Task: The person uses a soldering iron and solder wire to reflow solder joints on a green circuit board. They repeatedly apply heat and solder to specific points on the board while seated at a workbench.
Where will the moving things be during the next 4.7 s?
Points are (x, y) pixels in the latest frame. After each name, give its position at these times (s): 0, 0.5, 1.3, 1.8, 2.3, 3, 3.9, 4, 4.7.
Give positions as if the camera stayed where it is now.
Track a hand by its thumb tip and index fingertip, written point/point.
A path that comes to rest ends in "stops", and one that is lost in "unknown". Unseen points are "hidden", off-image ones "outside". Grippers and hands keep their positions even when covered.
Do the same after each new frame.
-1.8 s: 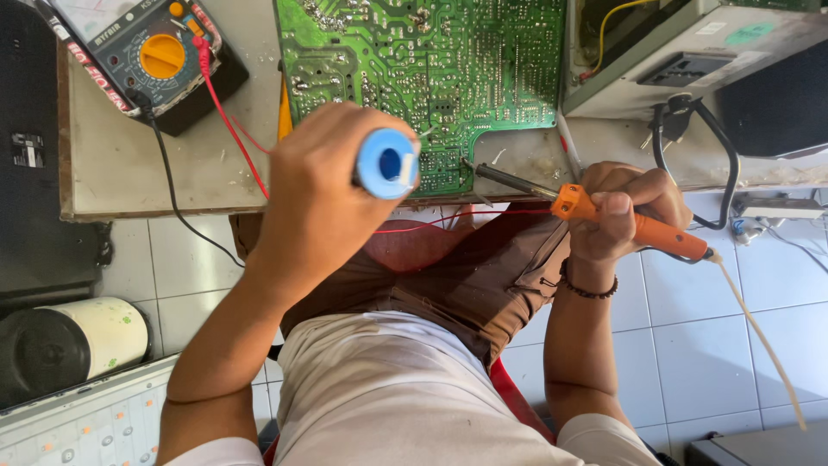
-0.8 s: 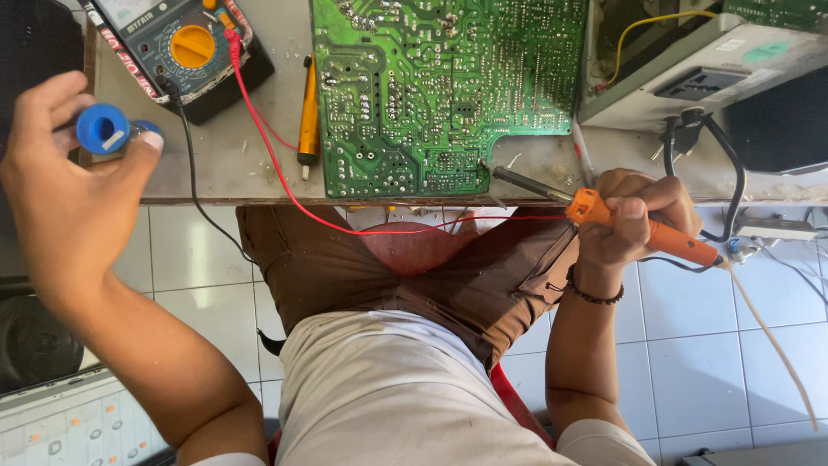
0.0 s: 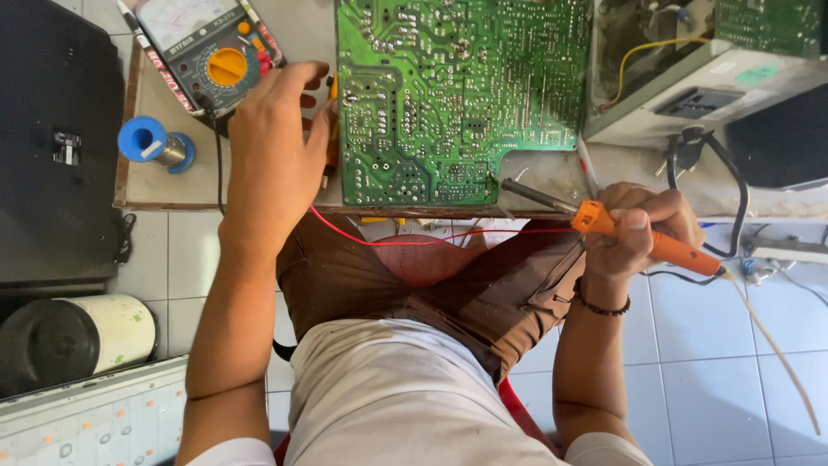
orange metal desoldering pump: (333, 116) (326, 116) (193, 81) (174, 112) (204, 119) (149, 189) (263, 164) (266, 152) (431, 186)
left hand: (328, 103)/(328, 76) (327, 126)/(307, 63) (189, 114)/(216, 69) (152, 100)/(173, 87) (174, 98)/(204, 65) (32, 274)/(240, 206) (202, 125)/(259, 147) (203, 119)/(267, 129) (472, 189)/(463, 167)

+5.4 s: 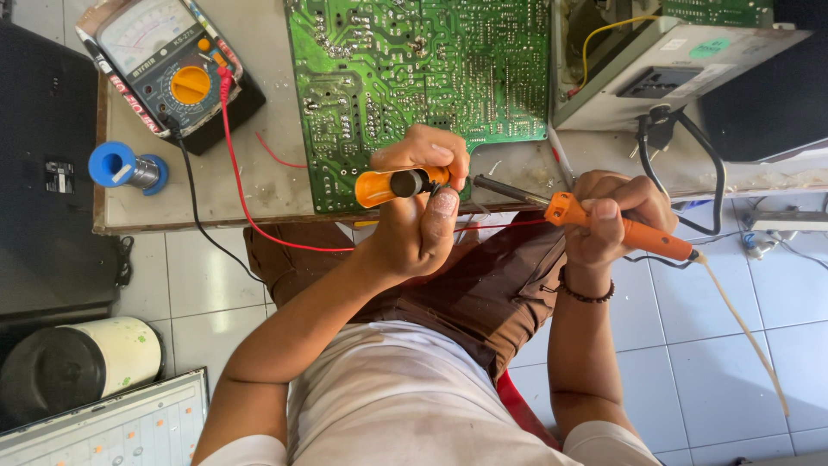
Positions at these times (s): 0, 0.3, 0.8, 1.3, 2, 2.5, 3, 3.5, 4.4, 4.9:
orange metal desoldering pump: (406, 183) (437, 158) (156, 243) (122, 249) (310, 168) (338, 185) (344, 199) (350, 195) (221, 169) (338, 189)
orange soldering iron: (577, 214) (597, 208) (586, 215) (584, 211) (579, 212) (588, 193) (548, 199) (540, 205) (576, 215) (567, 213)
left hand: (444, 182)/(439, 164) (463, 183)/(478, 158) (39, 358)/(151, 289) (4, 274)/(54, 248) (346, 178)/(319, 125) (333, 189)/(321, 164) (346, 203)/(333, 177) (271, 190)/(381, 208) (214, 189)/(219, 149) (379, 189)/(361, 157)
right hand: (602, 195)/(607, 220) (629, 194)/(623, 216) (621, 197)/(614, 218) (617, 197)/(615, 214) (608, 195)/(608, 217) (573, 242)/(578, 229) (488, 244)/(531, 248) (485, 245)/(521, 250) (652, 298)/(608, 234) (585, 202)/(592, 221)

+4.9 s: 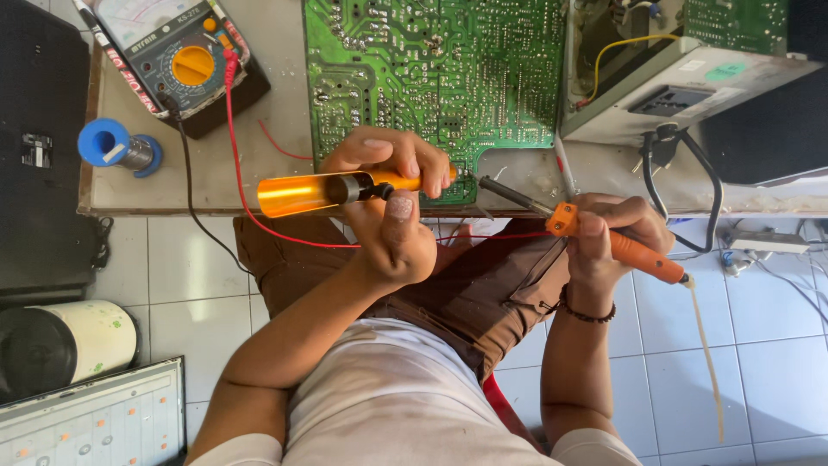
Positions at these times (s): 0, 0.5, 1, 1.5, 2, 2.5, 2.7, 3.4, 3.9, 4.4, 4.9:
orange metal desoldering pump: (358, 188) (373, 176) (386, 176) (390, 174) (392, 175) (409, 169) (522, 156) (188, 169) (197, 173) (173, 118) (255, 86)
orange soldering iron: (574, 224) (573, 228) (571, 227) (573, 226) (574, 227) (574, 228) (599, 225) (604, 191) (603, 222) (557, 232) (594, 207)
left hand: (400, 190)/(386, 155) (414, 179)/(407, 153) (433, 180)/(432, 153) (438, 184)/(433, 148) (439, 186)/(435, 147) (455, 181)/(453, 142) (517, 180)/(534, 142) (114, 178)/(143, 209) (133, 148)/(142, 178) (204, 130)/(160, 75) (270, 106)/(273, 75)
right hand: (595, 214)/(598, 233) (593, 219)/(598, 236) (588, 217)/(595, 236) (590, 219)/(593, 233) (591, 218)/(592, 232) (588, 219)/(592, 233) (625, 214)/(623, 237) (655, 186)/(660, 209) (706, 235)/(645, 232) (597, 217)/(600, 229) (659, 202)/(624, 206)

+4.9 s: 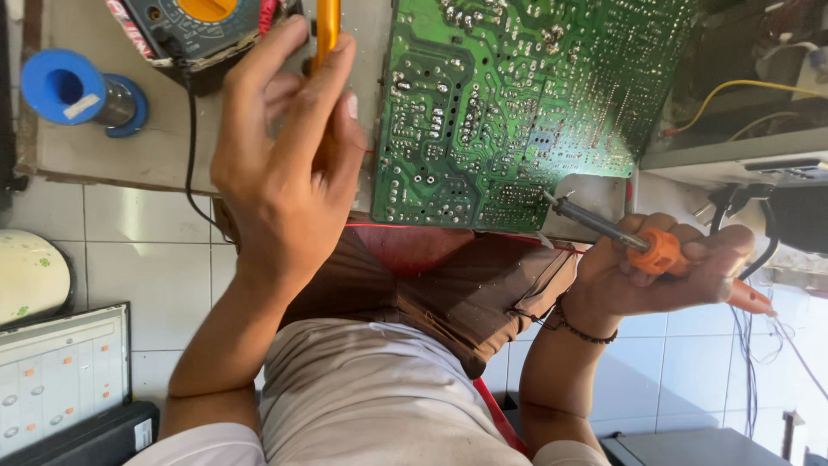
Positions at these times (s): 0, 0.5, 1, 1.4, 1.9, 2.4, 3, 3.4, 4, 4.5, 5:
blue spool of solder wire: (83, 95) (83, 95) (327, 294) (539, 300) (481, 284) (412, 274) (406, 255) (404, 246) (392, 239) (395, 238) (403, 239)
orange metal desoldering pump: (327, 65) (326, 143) stops
orange soldering iron: (660, 254) (660, 250) (695, 228) (639, 213) (653, 207) (655, 253) (656, 242) (643, 243) (628, 233) (621, 229) (619, 232)
left hand: (335, 91)/(350, 48) (119, 124)/outside (426, 325)/(387, 273) (605, 321)/(592, 301) (541, 285)/(559, 269) (478, 245)/(445, 248) (444, 240)/(450, 238) (458, 248)/(455, 227) (424, 218)/(431, 234) (425, 217)/(430, 232) (437, 222)/(434, 230)
right hand: (743, 271)/(693, 261) (726, 255)/(701, 270) (714, 311)/(707, 260) (552, 272)/(602, 252) (587, 245)/(625, 253) (759, 367)/(703, 245) (685, 257)/(684, 250) (700, 237)/(668, 245) (670, 220)/(647, 236) (661, 210)/(650, 236) (657, 214)/(642, 234)

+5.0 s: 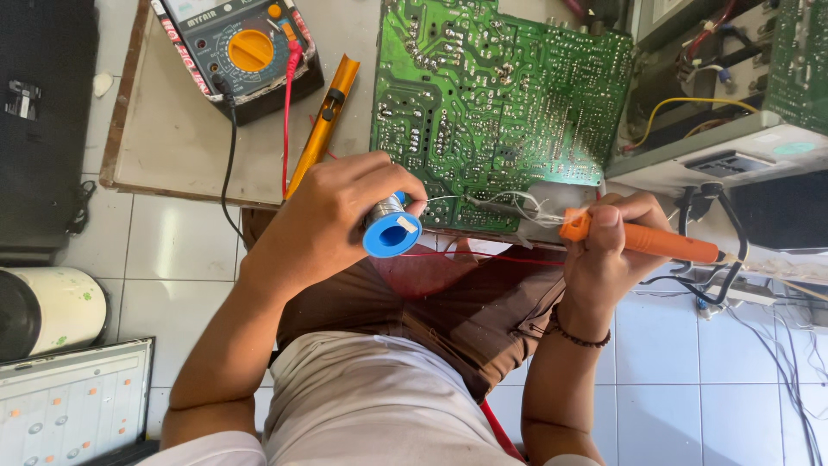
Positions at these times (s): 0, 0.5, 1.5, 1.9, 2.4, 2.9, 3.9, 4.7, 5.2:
blue spool of solder wire: (389, 225) (401, 226) (413, 226) (419, 229) (407, 225) (177, 166) (189, 150) stops
orange metal desoldering pump: (322, 129) (322, 129) (322, 129) (322, 129) (322, 129) (322, 129) (322, 129) (291, 105) (309, 192)
left hand: (415, 208)/(411, 211) (417, 207)/(418, 209) (430, 207)/(428, 205) (439, 211)/(430, 207) (431, 204)/(429, 206) (255, 159)/(220, 126) (246, 136)/(240, 89) (305, 160)/(304, 114) (382, 220)/(292, 118)

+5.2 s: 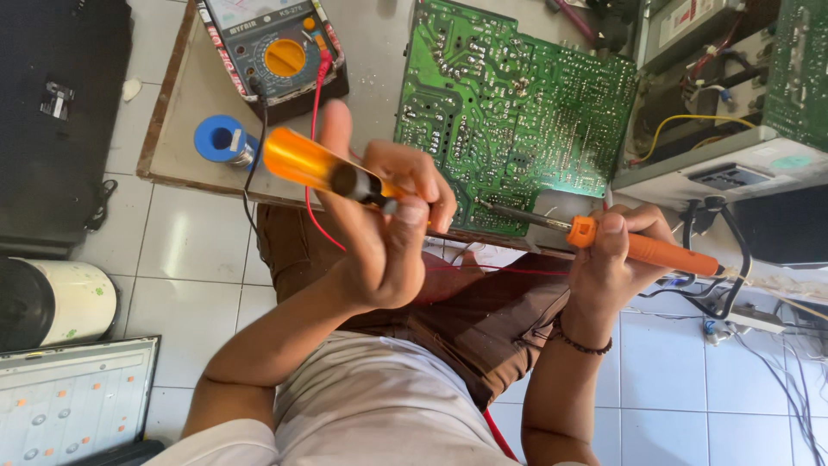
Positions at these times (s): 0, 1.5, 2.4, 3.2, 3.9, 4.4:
orange metal desoldering pump: (347, 179) (431, 205) (205, 194) (224, 189) (350, 164) (330, 170)
left hand: (410, 208)/(334, 113) (473, 213)/(461, 193) (113, 260)/(197, 223) (233, 203)/(238, 176) (322, 149)/(329, 119) (338, 177)/(329, 152)

